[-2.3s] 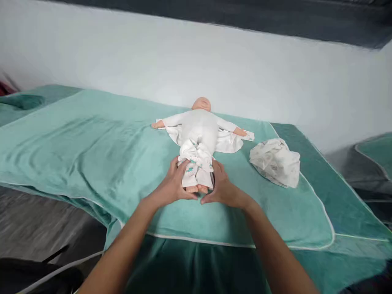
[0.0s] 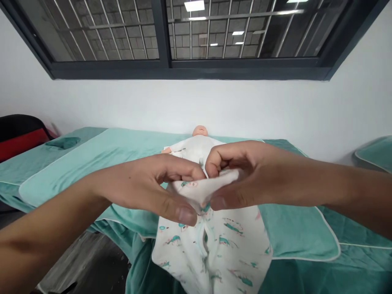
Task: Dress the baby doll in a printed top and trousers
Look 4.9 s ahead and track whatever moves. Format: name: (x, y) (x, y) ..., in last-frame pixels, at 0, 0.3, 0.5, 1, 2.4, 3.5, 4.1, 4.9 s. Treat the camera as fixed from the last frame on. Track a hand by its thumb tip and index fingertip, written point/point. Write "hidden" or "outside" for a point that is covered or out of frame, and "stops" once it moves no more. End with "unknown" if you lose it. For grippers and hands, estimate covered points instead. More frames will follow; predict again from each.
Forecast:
baby doll: (199, 150) (199, 150) (199, 150) (199, 150) (199, 150) (199, 150) (200, 150) (162, 139)
white trousers with teal print: (210, 233) (214, 232) (207, 218) (193, 208) (191, 169) (170, 188) (168, 177) (168, 177)
left hand: (199, 217)/(195, 203) (200, 209)/(183, 196) (187, 205)/(165, 200) (168, 163)/(153, 174) (164, 182)/(166, 186) (170, 164)/(162, 164) (196, 158)/(195, 159) (155, 136)/(159, 142)
right hand: (207, 199)/(211, 187) (207, 204)/(200, 182) (217, 212)/(212, 192) unknown

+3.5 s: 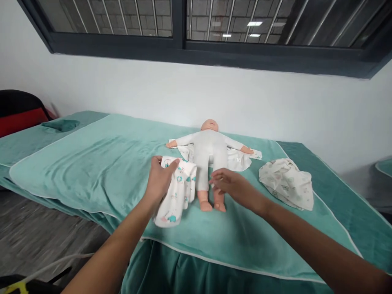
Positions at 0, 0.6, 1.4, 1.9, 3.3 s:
baby doll: (210, 150) (210, 147) (169, 129) (155, 133) (156, 135)
white trousers with teal print: (176, 188) (174, 174) (174, 174) (174, 174) (210, 168)
white baby top with teal print: (236, 160) (236, 160) (236, 160) (236, 160) (232, 184)
left hand: (178, 160)/(168, 159) (207, 156)/(205, 156) (161, 126)/(165, 133) (147, 128)/(149, 136) (188, 163)/(191, 154)
right hand: (213, 182)/(210, 178) (217, 133)/(227, 127) (174, 114)/(177, 116) (165, 117)/(170, 115) (241, 168)/(234, 166)

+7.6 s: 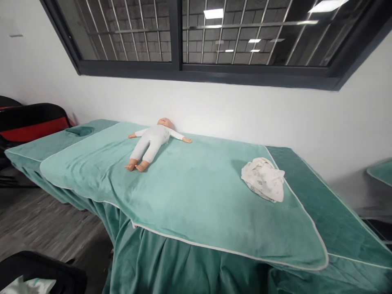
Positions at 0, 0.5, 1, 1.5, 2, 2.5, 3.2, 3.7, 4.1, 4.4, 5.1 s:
cream top with printed sleeves: (263, 179) (263, 179) (263, 179) (256, 168) (239, 156) (225, 155) (226, 159) (214, 164) (204, 168) (205, 168) (207, 168)
cream trousers with grey print: hidden hidden hidden hidden hidden hidden hidden (262, 153) (248, 154) (237, 160) (264, 158)

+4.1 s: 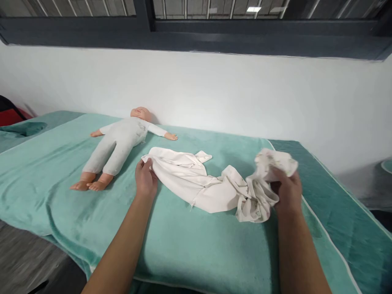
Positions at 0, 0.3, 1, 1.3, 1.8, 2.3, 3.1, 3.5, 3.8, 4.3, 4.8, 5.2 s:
cream top with printed sleeves: (190, 180) (191, 180) (194, 181) (193, 181) (193, 181) (194, 181) (180, 180) (188, 184) (189, 185) (186, 185) (178, 192) (197, 166)
cream trousers with grey print: (263, 186) (238, 189) (296, 198) (277, 213) (276, 210) (283, 204) (288, 220) (291, 231) (293, 229) (294, 260) stops
left hand: (152, 157)/(151, 156) (162, 158)/(156, 149) (164, 159)/(154, 148) (164, 160)/(156, 149) (164, 160)/(155, 150) (163, 160)/(154, 150) (161, 146)/(163, 130) (164, 159)/(162, 149) (167, 164)/(166, 155) (155, 157)/(156, 153) (188, 140)/(187, 128) (153, 145)/(154, 137)
right hand: (272, 167)/(276, 161) (232, 196)/(241, 176) (299, 196)/(308, 189) (277, 216)/(282, 209) (279, 216)/(284, 211) (279, 208)/(290, 210) unknown

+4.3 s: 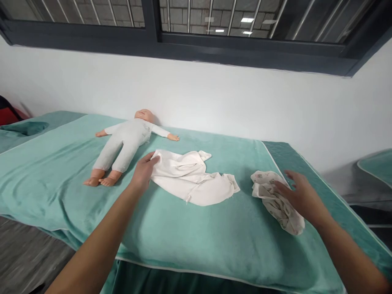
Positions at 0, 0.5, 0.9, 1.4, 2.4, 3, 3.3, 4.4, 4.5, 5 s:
cream top with printed sleeves: (192, 179) (199, 174) (207, 159) (208, 158) (207, 202) (198, 194) (169, 178) (183, 183) (185, 175) (200, 164)
cream trousers with grey print: (277, 201) (277, 201) (277, 201) (277, 201) (277, 201) (277, 201) (287, 202) (291, 210) stops
left hand: (164, 154)/(163, 152) (205, 137)/(203, 128) (166, 143)/(167, 136) (154, 116)/(149, 114) (209, 187)/(216, 184) (184, 154)/(189, 152) (157, 135)/(158, 131) (190, 148)/(191, 148) (180, 142)/(182, 141) (143, 141)/(153, 132)
right hand: (272, 180)/(277, 173) (202, 132)/(197, 130) (241, 126)/(232, 124) (266, 136)/(264, 141) outside/(170, 290) (210, 160)/(210, 153) (253, 181)/(254, 176) (200, 155)/(194, 146) (204, 144)/(195, 136) (253, 151)/(241, 143)

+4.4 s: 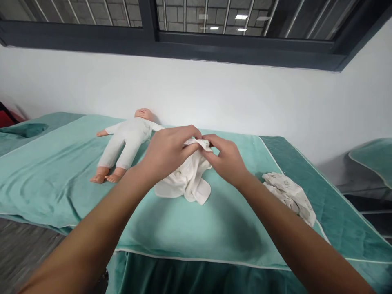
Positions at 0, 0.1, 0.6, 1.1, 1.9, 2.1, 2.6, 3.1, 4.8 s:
cream top with printed sleeves: (188, 173) (190, 167) (203, 156) (205, 175) (200, 169) (201, 165) (201, 165) (201, 165) (192, 167)
left hand: (194, 140)/(195, 141) (184, 136)/(186, 135) (149, 136)/(158, 128) (169, 149)/(173, 142) (188, 148)/(183, 144) (189, 148)/(184, 143) (191, 149)/(186, 145) (196, 159)/(192, 153) (150, 147)/(149, 145)
right hand: (203, 147)/(197, 139) (206, 137)/(198, 130) (252, 143)/(240, 136) (236, 150)/(229, 144) (207, 153)/(211, 144) (209, 149)/(214, 143) (209, 150)/(211, 146) (201, 151)/(208, 145) (190, 150)/(191, 146)

